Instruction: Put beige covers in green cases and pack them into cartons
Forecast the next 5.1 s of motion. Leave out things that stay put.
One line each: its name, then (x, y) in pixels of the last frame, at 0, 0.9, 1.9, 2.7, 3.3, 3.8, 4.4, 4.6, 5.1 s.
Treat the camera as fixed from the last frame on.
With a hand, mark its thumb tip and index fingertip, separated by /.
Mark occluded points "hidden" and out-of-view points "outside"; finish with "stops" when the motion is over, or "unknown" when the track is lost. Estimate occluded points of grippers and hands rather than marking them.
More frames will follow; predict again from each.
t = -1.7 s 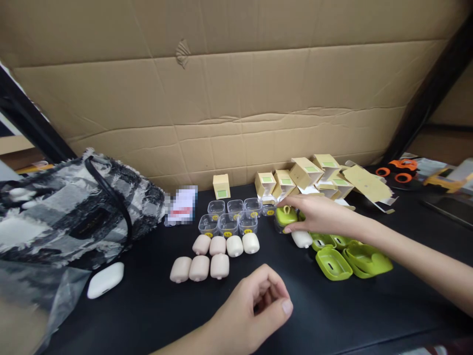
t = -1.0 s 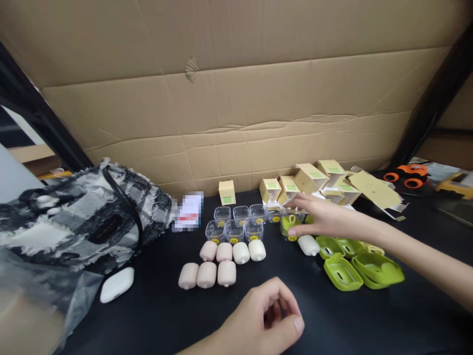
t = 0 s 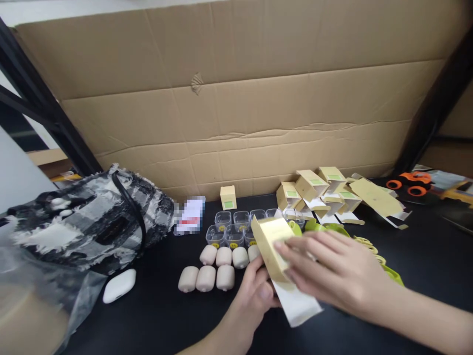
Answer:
green case lid with yellow loop: (295, 229) (295, 229) (295, 229) (295, 229) (291, 230) (288, 230) (295, 230) (301, 219) (304, 208)
small yellow carton with green print: (276, 248) (280, 268) (283, 271) (293, 285) (299, 306) (301, 304) (302, 311) (298, 302) (308, 292)
left hand: (266, 283)/(272, 252) (289, 312)/(264, 243) (292, 321)/(265, 248) outside/(262, 255) (294, 340)/(278, 272) (292, 332)/(298, 297) (292, 329)/(318, 323) (288, 329)/(299, 300) (298, 338)/(279, 259)
right hand: (293, 262)/(280, 247) (316, 316)/(286, 292) (303, 300)/(316, 313) (308, 314)/(313, 335) (292, 223)/(291, 221) (297, 222)/(295, 221) (303, 223)/(301, 223) (306, 207)/(303, 208) (301, 196)/(299, 201)

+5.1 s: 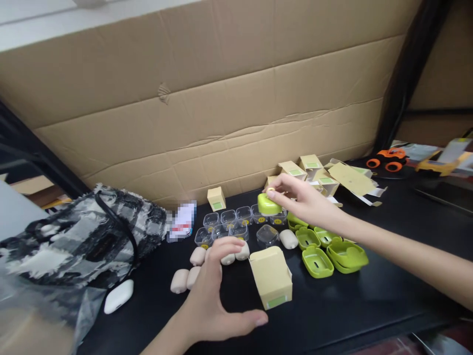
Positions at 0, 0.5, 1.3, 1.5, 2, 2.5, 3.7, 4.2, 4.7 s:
green case lid with yellow loop: (269, 204) (238, 226) (236, 227) (237, 231) (238, 232) (246, 215) (266, 282) (262, 284) hidden
small yellow carton with green print: (272, 279) (276, 292) (275, 293) (275, 294) (276, 295) (276, 295) (275, 289) (271, 283) (267, 281)
left hand: (265, 320)/(245, 254) (270, 321)/(257, 271) (270, 323)/(258, 291) (270, 320)/(257, 289) (268, 319)/(257, 291) (268, 318)/(269, 308) (262, 318)/(288, 302) (269, 314)/(252, 278) (268, 316)/(256, 264)
right hand: (266, 193)/(268, 197) (231, 221)/(232, 218) (232, 221)/(234, 221) (232, 228)/(233, 224) (233, 229)/(230, 220) (245, 206)/(250, 208) (277, 286)/(284, 298) (281, 288)/(266, 281) (282, 294)/(264, 268)

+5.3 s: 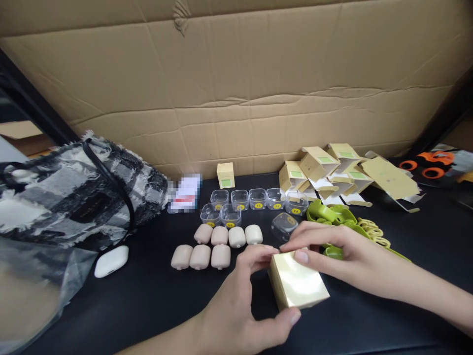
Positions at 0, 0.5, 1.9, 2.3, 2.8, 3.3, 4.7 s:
clear plastic case base with yellow sticker: (284, 227) (284, 227) (284, 227) (284, 227) (284, 227) (277, 208) (267, 213)
small yellow carton with green print: (298, 283) (299, 284) (298, 254) (243, 176) stops
left hand: (291, 317)/(279, 255) (293, 318)/(285, 261) (291, 345)/(263, 283) (280, 320)/(286, 296) (274, 310)/(284, 295) (276, 312)/(288, 309) (287, 315)/(297, 319)
right hand: (295, 256)/(278, 252) (295, 260)/(287, 262) (309, 255)/(290, 224) (239, 170)/(238, 164) (252, 182)/(246, 176) (293, 223)/(271, 201) unknown

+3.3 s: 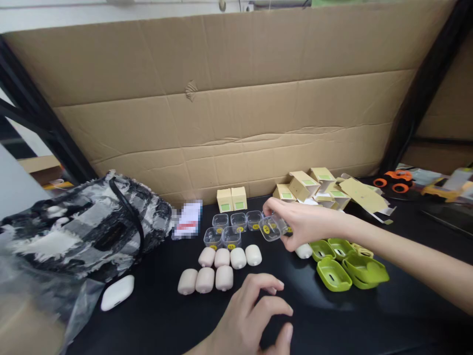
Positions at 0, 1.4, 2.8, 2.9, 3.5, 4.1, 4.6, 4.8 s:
clear plastic case base with yellow sticker: (272, 228) (262, 233) stops
green case lid with slot: (367, 269) hidden (286, 275) (284, 273) (282, 272) (285, 273) (283, 270) (287, 273)
small yellow pull loop: hidden hidden (350, 228) (360, 215) (305, 259) (290, 273) (297, 266) (294, 278)
left hand: (277, 322)/(286, 315) (287, 324)/(295, 327) (279, 279)/(282, 281) (279, 278)/(281, 281) (279, 278)/(280, 278) (286, 282)/(286, 274) (284, 281)/(283, 275) (288, 282)/(288, 279)

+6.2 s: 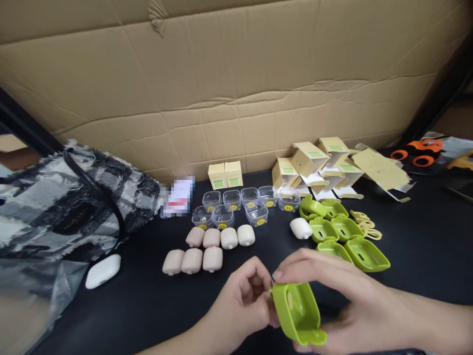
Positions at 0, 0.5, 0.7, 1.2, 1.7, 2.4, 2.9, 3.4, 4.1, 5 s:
green case lid with slot: (298, 313) (295, 297) (282, 321) (264, 325) (272, 329) (260, 289) (254, 290) (256, 296) (263, 300) (292, 277)
small yellow pull loop: (290, 299) (289, 282) (282, 302) (277, 301) (280, 295) hidden hidden hidden hidden hidden
cream rounded cover: (246, 235) (246, 235) (246, 235) (246, 235) (249, 239) (276, 273) (276, 286) (282, 297) (285, 301) (287, 278)
left hand: (286, 287)/(267, 293) (275, 279)/(279, 269) (276, 305)/(291, 282) (283, 290)/(288, 303) (273, 286)/(291, 297) (261, 277)/(282, 270) (260, 283)/(275, 283) (266, 289)/(282, 291) (269, 300)/(270, 293) (276, 295)/(281, 273)
right hand: (299, 343)/(280, 288) (302, 316)/(278, 268) (303, 315)/(257, 283) (275, 294)/(236, 257) (251, 250)/(249, 235) (286, 292)/(267, 267) (283, 297)/(258, 277) (274, 308)/(261, 286) (279, 316)/(267, 302) (287, 307)/(285, 258)

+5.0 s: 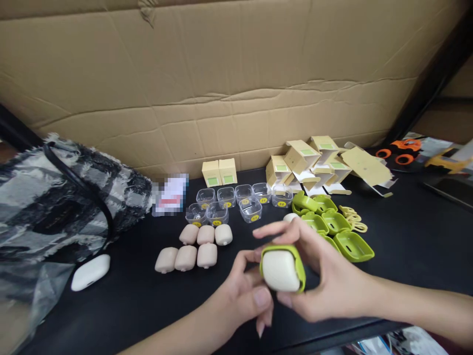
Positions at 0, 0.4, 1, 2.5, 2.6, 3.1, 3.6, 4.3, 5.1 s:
clear plastic case base with yellow sticker: (251, 210) (253, 210) (269, 277) (272, 281) (273, 280) (277, 273) stops
green case lid with slot: (284, 266) (300, 205) (288, 259) (275, 269) (276, 269) stops
small yellow pull loop: hidden (314, 199) (292, 245) (272, 260) (273, 259) (276, 248) hidden hidden hidden
cream rounded cover: (280, 270) (289, 216) hidden hidden hidden hidden hidden hidden hidden
small yellow carton with green print: (302, 157) (302, 157) (302, 157) (302, 157) (301, 156) (298, 162) (254, 211) (252, 214) (254, 220)
left hand: (270, 286)/(274, 267) (261, 217)/(267, 215) (279, 298)/(264, 253) (269, 291)/(266, 253) (269, 289)/(269, 254) (279, 282)/(261, 230) (241, 221)/(222, 196) (250, 246)/(225, 190) (258, 263)/(239, 211)
right hand: (280, 298)/(278, 251) (290, 219)/(287, 187) (287, 283)/(269, 237) (299, 163)/(298, 156) (300, 150)/(307, 147) (300, 160)/(310, 154) (268, 253)/(274, 227) (280, 255)/(261, 232) (284, 244)/(269, 241)

